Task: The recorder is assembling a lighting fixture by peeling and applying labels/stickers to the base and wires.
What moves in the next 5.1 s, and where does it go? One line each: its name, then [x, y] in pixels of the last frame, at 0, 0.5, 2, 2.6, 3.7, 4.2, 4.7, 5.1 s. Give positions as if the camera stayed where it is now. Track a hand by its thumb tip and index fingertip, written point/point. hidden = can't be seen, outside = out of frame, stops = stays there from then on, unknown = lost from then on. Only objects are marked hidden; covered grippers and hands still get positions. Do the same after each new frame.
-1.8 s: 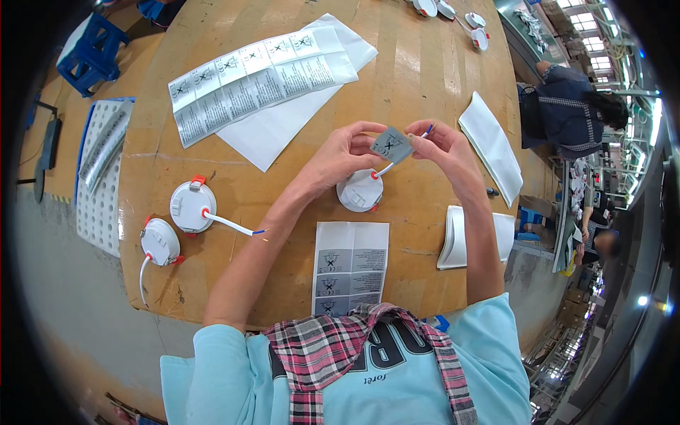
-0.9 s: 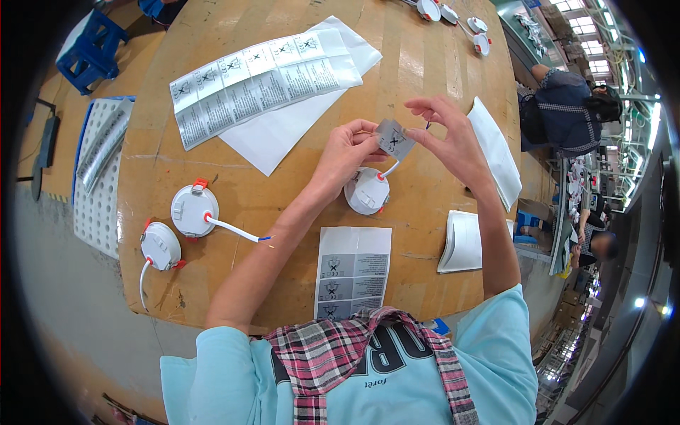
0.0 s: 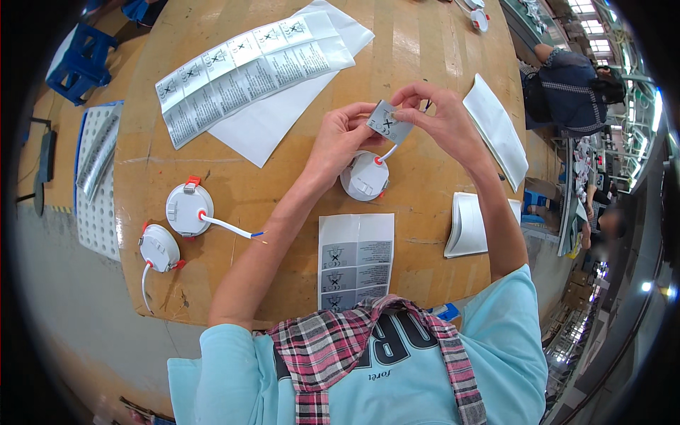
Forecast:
small silver printed label: [389, 122] [389, 123] [390, 123] [391, 126] [388, 115] [391, 126] [394, 135] [393, 127]
left hand: [380, 121]/[386, 112] [380, 122]/[385, 113] [380, 123]/[383, 109] [380, 127]/[384, 117] [374, 114]/[378, 108] [378, 117]/[379, 99] [380, 126]/[387, 115] [378, 121]/[383, 112]

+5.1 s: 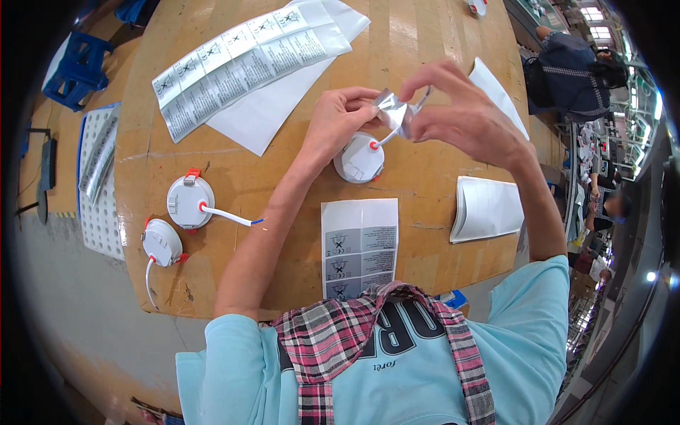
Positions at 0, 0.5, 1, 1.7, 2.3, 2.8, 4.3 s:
right hand: [427, 134]/[424, 130] [455, 111]/[443, 58] [407, 116]/[410, 106] [400, 104]/[408, 105] [400, 106]/[409, 104] [400, 104]/[406, 104] [396, 106]/[409, 88]

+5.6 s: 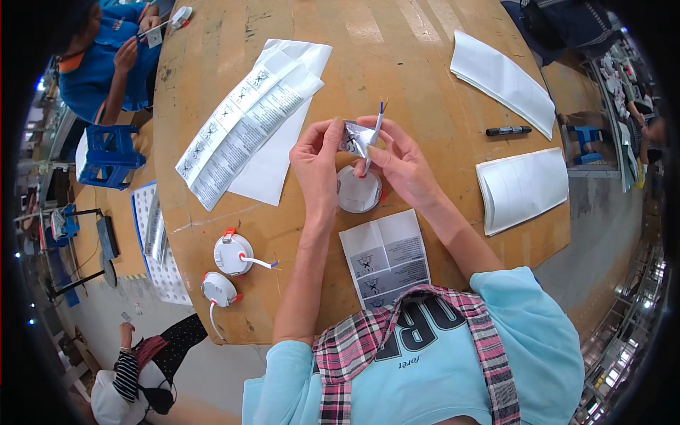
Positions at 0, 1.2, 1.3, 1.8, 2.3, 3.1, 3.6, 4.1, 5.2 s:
white round downlight with cable: [358, 188] [375, 195] [377, 194] [378, 192] [381, 192] [384, 191] [383, 188] [385, 193] [383, 194]
small silver printed label: [358, 139] [365, 141] [365, 139] [369, 142] [370, 141] [376, 138] [379, 142] stops
left hand: [335, 122]/[344, 127] [341, 127]/[349, 134] [341, 127]/[350, 134] [353, 129]/[357, 133] [352, 128]/[356, 135] [362, 132]/[369, 144] [361, 129]/[369, 138] stops
right hand: [369, 151]/[357, 125] [383, 141]/[371, 117] [384, 138]/[371, 116] [384, 137]/[375, 117] [385, 137]/[379, 119] [397, 128]/[396, 123] [393, 132]/[394, 123] [393, 134]/[394, 125] [392, 136]/[393, 129]

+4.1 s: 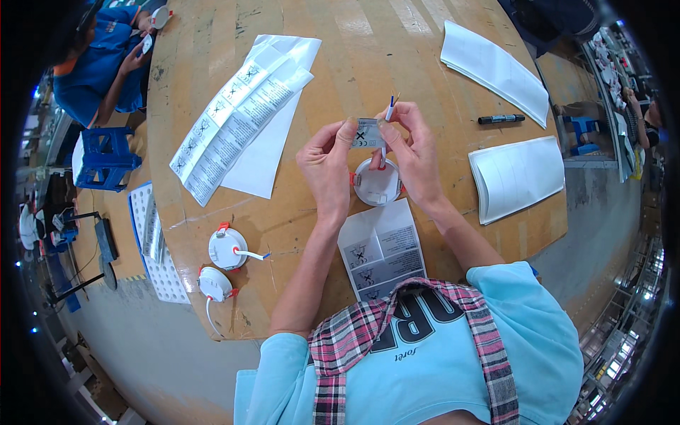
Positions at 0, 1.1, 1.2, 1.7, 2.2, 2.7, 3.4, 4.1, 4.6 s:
left hand: [351, 123]/[355, 123] [348, 123]/[356, 126] [347, 123]/[357, 129] [344, 121]/[357, 130] [356, 121]/[361, 130] [358, 120]/[367, 128] [382, 143]/[385, 142] [390, 149]/[391, 145] [379, 137]/[382, 145]
right hand: [383, 123]/[384, 114] [382, 125]/[384, 119] [381, 127]/[381, 121] [382, 126]/[382, 118] [380, 124]/[373, 129] [384, 121]/[379, 131] [385, 129]/[379, 131] [384, 127]/[387, 134] [388, 115]/[387, 128]

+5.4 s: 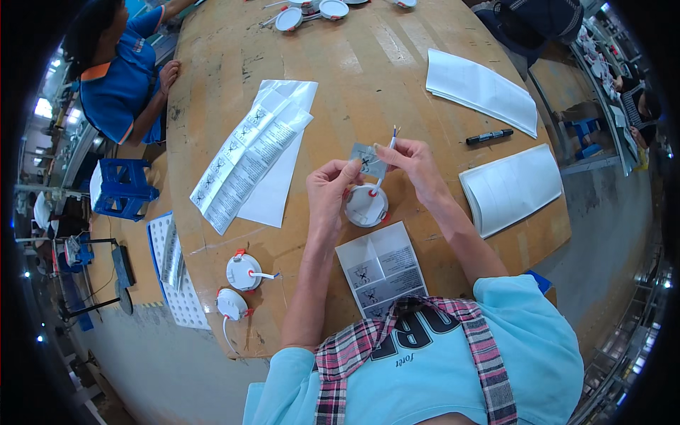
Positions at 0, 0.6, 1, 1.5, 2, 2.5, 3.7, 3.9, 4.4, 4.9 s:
white round downlight with cable: [367, 205] [364, 193] [339, 194] [352, 199] [340, 186] hidden hidden hidden hidden hidden
small silver printed label: [368, 160] [373, 147] [399, 198] [415, 206] [350, 138] hidden hidden hidden hidden hidden
white round downlight with cable: [243, 271] [243, 271] [243, 271] [243, 271] [243, 271] [243, 271] [360, 195] [365, 195] [357, 194] [351, 185]
white round downlight with cable: [232, 304] [232, 304] [232, 304] [232, 304] [232, 304] [232, 304] [232, 304] [232, 304] [232, 304] [240, 289]
left hand: [355, 162]/[358, 173] [375, 211]/[355, 172] [350, 202]/[349, 193] [362, 210]/[370, 206] [351, 195]/[331, 170] [363, 234]/[327, 207] [377, 203]/[346, 183] [384, 203]/[357, 176] [363, 217]/[323, 186] [261, 296]/[232, 276]
right hand: [377, 148]/[376, 159] [390, 126]/[381, 143] [463, 150]/[399, 155] [417, 201]/[401, 180] [381, 170]/[380, 165] outside [352, 154]/[342, 147] [383, 126]/[358, 132] [373, 108]/[357, 116] [420, 106]/[405, 91]

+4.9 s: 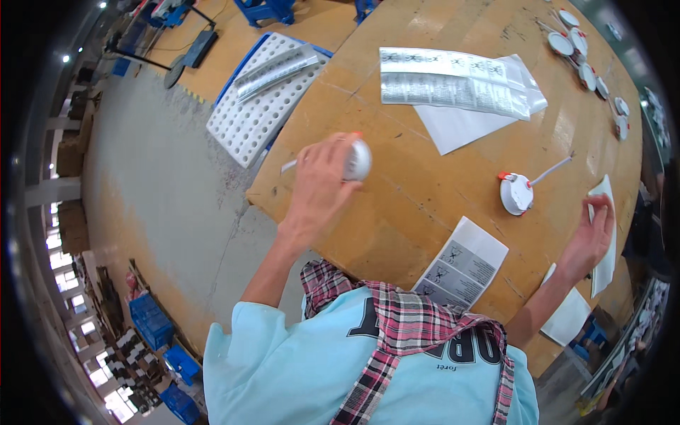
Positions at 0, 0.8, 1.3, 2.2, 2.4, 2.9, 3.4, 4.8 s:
white round downlight with cable: [353, 160] [531, 231] [547, 237] [559, 227] stops
short backing sheet of silver labels: [460, 268] [460, 268] [460, 268] [460, 268] [461, 274] [464, 276] [464, 276] [483, 277]
small silver printed label: [466, 262] [466, 262] [466, 262] [466, 262] [466, 262] [453, 261] [452, 261] [517, 205]
left hand: [359, 184]/[359, 143] [513, 254]/[546, 216] [537, 248]/[557, 223] [442, 220]/[446, 204] [447, 242]/[450, 218] [449, 238]/[445, 247] [450, 246]/[446, 257] [519, 211]/[517, 201]
right hand: [598, 210]/[597, 190] [566, 209]/[551, 198] [591, 224]/[585, 212] [508, 255]/[510, 244] [483, 261]/[485, 251] [460, 260]/[465, 251] [456, 261]/[466, 257] [538, 230]/[544, 213]

